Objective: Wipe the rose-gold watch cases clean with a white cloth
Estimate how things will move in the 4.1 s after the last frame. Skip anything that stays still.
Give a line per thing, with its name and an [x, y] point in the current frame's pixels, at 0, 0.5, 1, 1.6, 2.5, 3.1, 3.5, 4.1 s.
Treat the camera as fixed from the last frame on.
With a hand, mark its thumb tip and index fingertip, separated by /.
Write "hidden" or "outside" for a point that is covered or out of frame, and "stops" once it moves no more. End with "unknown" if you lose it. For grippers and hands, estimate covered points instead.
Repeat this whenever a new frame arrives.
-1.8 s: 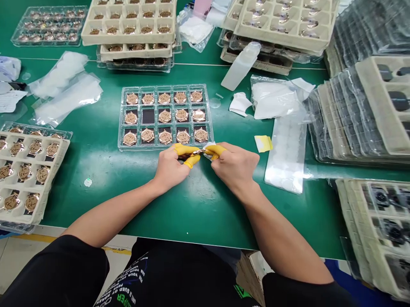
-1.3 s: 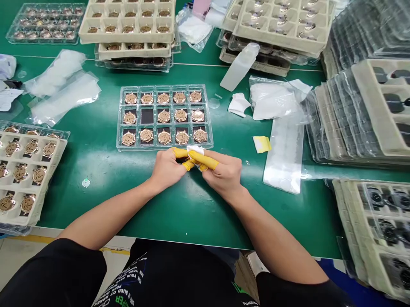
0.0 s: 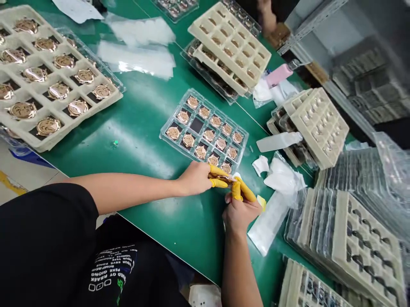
white wiping cloth: [236, 178] [240, 181] [221, 187] [237, 180] [231, 175] [234, 192] [225, 180] [227, 179]
rose-gold watch case: [221, 178] [225, 168] [229, 177] [204, 109] [197, 125] stops
rose-gold watch case: [183, 117] [183, 117] [183, 117] [183, 116] [184, 115] [223, 175] [219, 177] [226, 174]
left hand: [223, 185]/[230, 179] [224, 176]/[226, 168] [226, 187]/[232, 179] [208, 120]/[213, 113] [183, 117]/[178, 110] [218, 182]/[221, 179] [213, 179]/[221, 176] [217, 178]/[220, 173]
right hand: [234, 184]/[236, 179] [240, 187]/[245, 184] [229, 185]/[229, 180] [250, 186]/[243, 182] [237, 177]/[240, 172] [233, 188]/[239, 183] [229, 185]/[226, 176] [231, 186]/[228, 175]

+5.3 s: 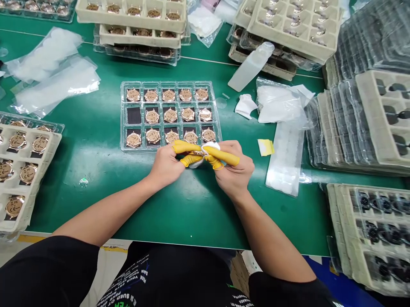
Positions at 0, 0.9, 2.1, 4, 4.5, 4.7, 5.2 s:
white wiping cloth: [208, 152] [206, 154] [221, 152] hidden [212, 152] [212, 152] [235, 152]
rose-gold watch case: [198, 153] [196, 154] [198, 152] [129, 117] stops
left hand: [199, 158]/[201, 152] [194, 158]/[201, 151] [208, 159]/[198, 152] unknown
right hand: [210, 156]/[205, 151] [213, 156]/[202, 151] [230, 139]/[228, 135] [225, 143]/[225, 134] [218, 140]/[213, 134] [216, 140]/[211, 135] [243, 150]/[235, 137]

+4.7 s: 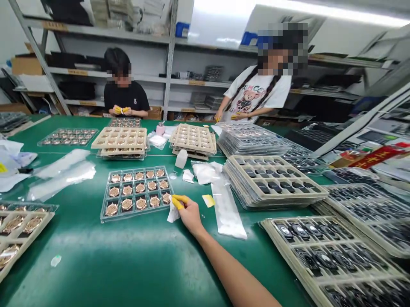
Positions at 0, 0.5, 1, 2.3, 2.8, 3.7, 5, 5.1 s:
white wiping cloth: [174, 211] [185, 208] [187, 206] [166, 209] [162, 210] [164, 204] [167, 219] [166, 221]
rose-gold watch case: [160, 172] [160, 172] [164, 172] [159, 213] [157, 215] [159, 208] [159, 215] [159, 214]
right hand: [173, 201]/[171, 198] [187, 205]/[185, 197] [190, 201]/[186, 197] [173, 215]/[160, 210] [169, 216]/[159, 216] [171, 211]/[165, 209] [164, 214]/[165, 219] [165, 212]/[166, 217]

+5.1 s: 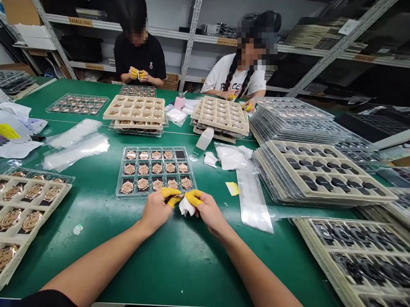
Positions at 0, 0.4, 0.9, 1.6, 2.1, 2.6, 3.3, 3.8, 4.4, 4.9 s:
white wiping cloth: [186, 206] [186, 187] [184, 201] [190, 194] [187, 197] [186, 196] [209, 187] [199, 200] [200, 196] [202, 191]
rose-gold watch case: [178, 197] [175, 193] [175, 194] [180, 195] [178, 196] [179, 194] [177, 190] [182, 147] [181, 155] [181, 155]
rose-gold watch case: [168, 154] [168, 154] [168, 154] [168, 154] [168, 154] [168, 154] [168, 154] [168, 154] [168, 155] [187, 196]
left hand: [174, 198]/[180, 194] [181, 197]/[176, 191] [184, 200]/[180, 193] [181, 200]/[182, 194] [181, 202]/[181, 194] [186, 201]/[183, 194] [183, 195]/[176, 188] [180, 149]/[178, 145] [171, 157]/[169, 151] [191, 201]/[188, 195]
right hand: [187, 197]/[186, 202] [198, 196]/[187, 189] [190, 198]/[185, 192] [198, 199]/[187, 194] [197, 200]/[189, 197] [184, 194]/[181, 191] [210, 186]/[210, 185] [199, 194]/[197, 191] [201, 192]/[198, 188] [206, 197]/[201, 190]

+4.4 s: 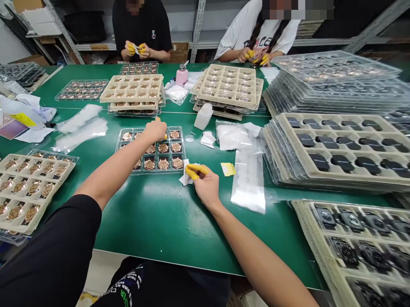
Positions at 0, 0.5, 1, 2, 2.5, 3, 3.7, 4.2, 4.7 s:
white wiping cloth: [187, 174] [186, 169] [180, 177] [179, 175] [186, 170] [179, 174] [187, 175] [181, 177] [186, 173]
rose-gold watch case: [163, 136] [174, 174] [173, 179] [175, 179] [172, 171] [173, 181] [173, 172] [175, 179] [171, 172]
left hand: [166, 138]/[164, 131] [176, 178]/[175, 173] [173, 183]/[178, 177] [175, 183]/[179, 177] [172, 174]/[172, 170] [175, 183]/[179, 183] [174, 177]/[173, 171] [177, 184]/[179, 177] [176, 177]/[172, 168]
right hand: [188, 170]/[186, 167] [189, 174]/[185, 168] [187, 181]/[175, 177] [181, 179]/[176, 177] [188, 175]/[184, 172] [186, 182]/[174, 180] [191, 178]/[183, 174] [189, 179]/[181, 174] [187, 170]/[189, 167]

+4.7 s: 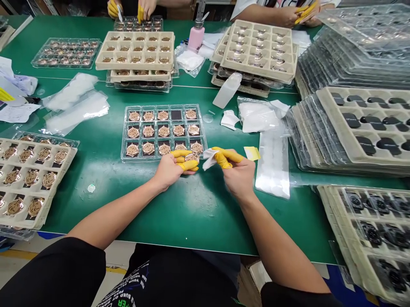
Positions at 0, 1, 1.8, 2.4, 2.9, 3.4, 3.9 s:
white wiping cloth: [210, 159] [239, 148] [215, 160] [211, 161] [202, 160] [210, 161] [214, 157]
rose-gold watch case: [192, 158] [189, 156] [177, 115] stops
rose-gold watch case: [163, 115] [163, 115] [162, 115] [199, 165] [196, 166] [193, 157] [199, 161]
left hand: [201, 163]/[191, 153] [196, 153]/[189, 146] [163, 120]/[164, 111] [203, 173]/[205, 169] [195, 170]/[201, 167] [198, 161]/[195, 154] [197, 166]/[201, 162]
right hand: [214, 156]/[213, 152] [249, 145]/[244, 144] [226, 158]/[223, 150] [211, 165]/[207, 159] [211, 167]/[200, 165] [220, 163]/[211, 160] [218, 166]/[207, 163]

